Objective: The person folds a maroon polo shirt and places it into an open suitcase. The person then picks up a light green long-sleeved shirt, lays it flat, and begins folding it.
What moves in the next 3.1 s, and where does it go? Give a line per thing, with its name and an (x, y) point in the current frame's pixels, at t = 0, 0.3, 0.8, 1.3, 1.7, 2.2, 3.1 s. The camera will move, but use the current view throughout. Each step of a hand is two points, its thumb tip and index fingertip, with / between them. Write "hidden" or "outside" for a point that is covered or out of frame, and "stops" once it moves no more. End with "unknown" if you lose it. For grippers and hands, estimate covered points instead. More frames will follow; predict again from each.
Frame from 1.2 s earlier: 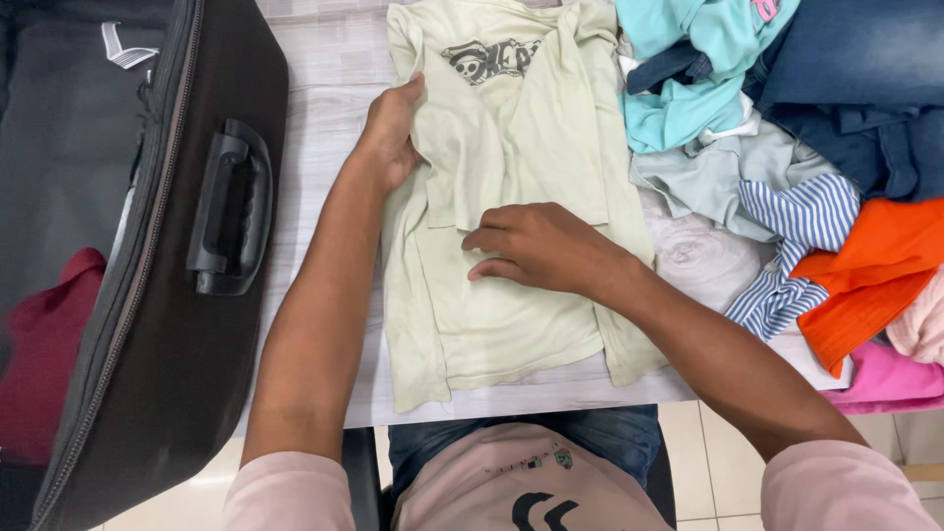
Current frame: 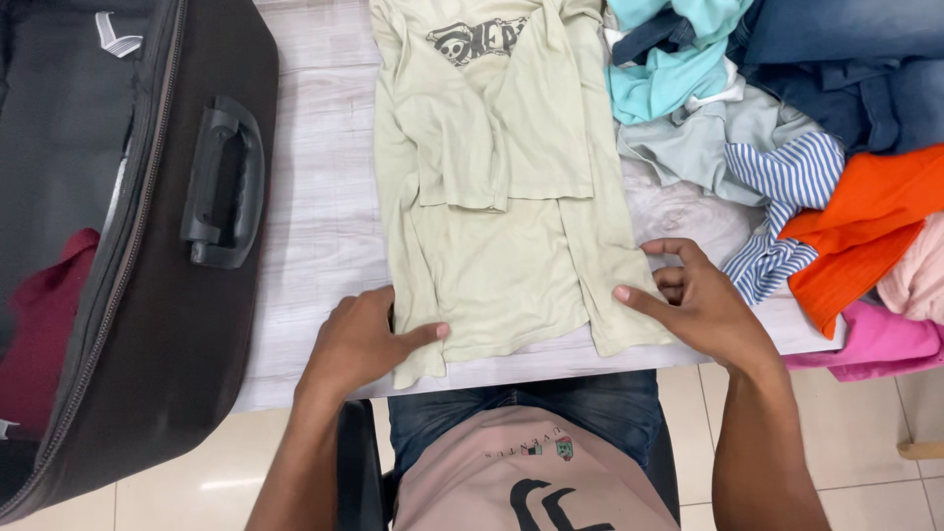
light green long-sleeved shirt: (504, 177) (511, 185) (522, 195) (524, 191) (535, 200) (530, 202) (522, 216)
left hand: (445, 330)/(407, 316) (424, 317)/(407, 306) (582, 347)/(561, 317) (606, 350)/(609, 339) (581, 393)/(586, 372) (582, 416)/(579, 387) (450, 387)/(413, 391)
right hand: (622, 291)/(652, 252) (674, 289)/(689, 254) (713, 292)/(714, 286) (692, 297)/(717, 287) (787, 292)/(769, 288) (686, 354)/(667, 329) (646, 348)/(689, 301)

